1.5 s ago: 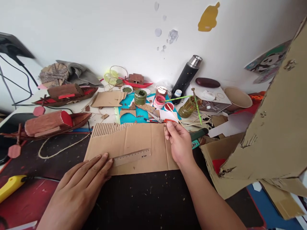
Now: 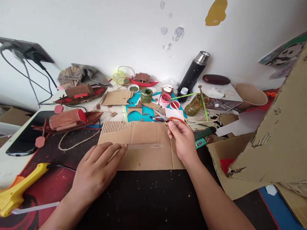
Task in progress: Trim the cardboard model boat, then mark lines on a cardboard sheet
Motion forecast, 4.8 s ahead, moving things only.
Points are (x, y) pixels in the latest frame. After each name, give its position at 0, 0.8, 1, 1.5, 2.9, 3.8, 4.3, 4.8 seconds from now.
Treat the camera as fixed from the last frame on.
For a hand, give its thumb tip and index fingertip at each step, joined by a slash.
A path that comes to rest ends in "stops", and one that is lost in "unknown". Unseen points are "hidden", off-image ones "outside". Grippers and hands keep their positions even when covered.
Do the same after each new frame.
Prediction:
clear plastic ruler: (138, 146) (130, 146) (125, 144) (126, 143) (125, 143) (125, 142) (125, 144) (123, 158)
left hand: (117, 156)/(126, 147) (120, 161)/(119, 145) (119, 161)/(115, 145) (118, 161)/(115, 144) (118, 159)/(119, 141) (118, 159)/(122, 140) (118, 160)/(121, 145) (115, 168)/(119, 160)
right hand: (168, 122)/(165, 127) (164, 124)/(162, 128) (162, 125)/(161, 130) (160, 127)/(160, 132) (158, 129)/(158, 134) (156, 130)/(156, 134) (150, 137)/(150, 139) (151, 137)/(150, 139)

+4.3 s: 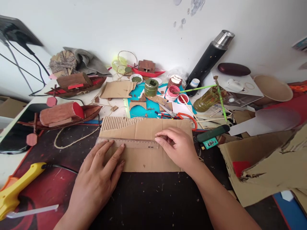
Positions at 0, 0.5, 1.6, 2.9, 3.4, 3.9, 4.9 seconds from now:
clear plastic ruler: (128, 143) (126, 158) (98, 135) (113, 150) (130, 146) (128, 146) (126, 145)
left hand: (120, 160)/(124, 144) (117, 170)/(122, 161) (85, 150)/(94, 144) (98, 163)/(101, 163) (118, 152)/(127, 144) (126, 161)/(130, 147) (129, 165)/(129, 146)
right hand: (156, 136)/(156, 138) (157, 136)/(156, 138) (159, 136)/(157, 137) (159, 137)/(156, 139) (165, 131)/(162, 133) (163, 132)/(160, 135) (168, 127)/(165, 131)

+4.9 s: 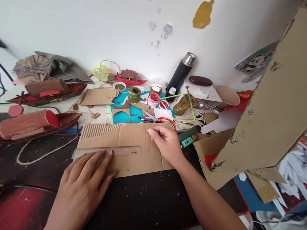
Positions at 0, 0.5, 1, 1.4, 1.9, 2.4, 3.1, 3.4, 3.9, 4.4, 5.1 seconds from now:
red pencil: (151, 120) (151, 120) (144, 118) (146, 99) (145, 117) (150, 128) (158, 133) (159, 132) (157, 132) stops
right hand: (149, 130)/(147, 134) (148, 120)/(147, 120) (143, 117)/(144, 119) (136, 96)/(138, 99) (144, 121)/(144, 121) (144, 123)/(142, 123) (150, 126)/(147, 133) (151, 125)/(148, 134) (149, 127)/(146, 135) (148, 127)/(145, 136) (146, 127)/(144, 137)

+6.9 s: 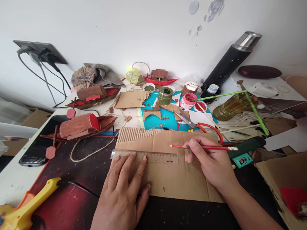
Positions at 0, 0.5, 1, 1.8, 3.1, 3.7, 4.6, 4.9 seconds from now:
right hand: (189, 138)/(184, 149) (189, 138)/(184, 149) (188, 138)/(183, 149) (189, 139)/(183, 149) (188, 138)/(183, 149) (189, 139)/(184, 148) (198, 140)/(187, 151) (200, 137)/(188, 148)

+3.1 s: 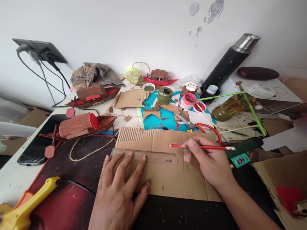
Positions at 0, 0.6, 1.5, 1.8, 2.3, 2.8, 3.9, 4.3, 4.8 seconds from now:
red pencil: (201, 147) (201, 147) (204, 149) (206, 146) (206, 152) (193, 142) (136, 141) (134, 143) (131, 146)
left hand: (140, 179)/(144, 157) (143, 177)/(146, 156) (142, 178)/(147, 157) (142, 178)/(147, 156) (145, 178)/(145, 156) (144, 179)/(146, 157) (149, 180)/(146, 158) stops
right hand: (187, 138)/(183, 149) (188, 138)/(183, 148) (197, 140)/(186, 151) (199, 137)/(187, 148) (203, 141)/(187, 150) (187, 130)/(180, 143) (121, 137)/(128, 149) (121, 140)/(122, 150) (118, 144)/(120, 154)

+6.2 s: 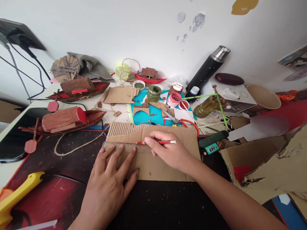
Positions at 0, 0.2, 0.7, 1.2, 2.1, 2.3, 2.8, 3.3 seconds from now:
clear plastic ruler: (131, 148) (130, 148) (132, 148) (133, 148) (134, 148) (134, 148) (152, 153) (157, 150)
red pencil: (156, 142) (160, 143) (167, 144) (178, 134) (191, 132) stops
left hand: (133, 168)/(134, 148) (133, 168)/(135, 148) (133, 169)/(135, 148) (134, 169)/(135, 147) (133, 169)/(133, 147) (133, 169)/(133, 147) (150, 174)/(152, 153) (155, 170)/(158, 151)
right hand: (145, 138)/(149, 150) (150, 139)/(155, 152) (157, 141)/(160, 152) (174, 125)/(168, 134) (188, 122)/(176, 130) stops

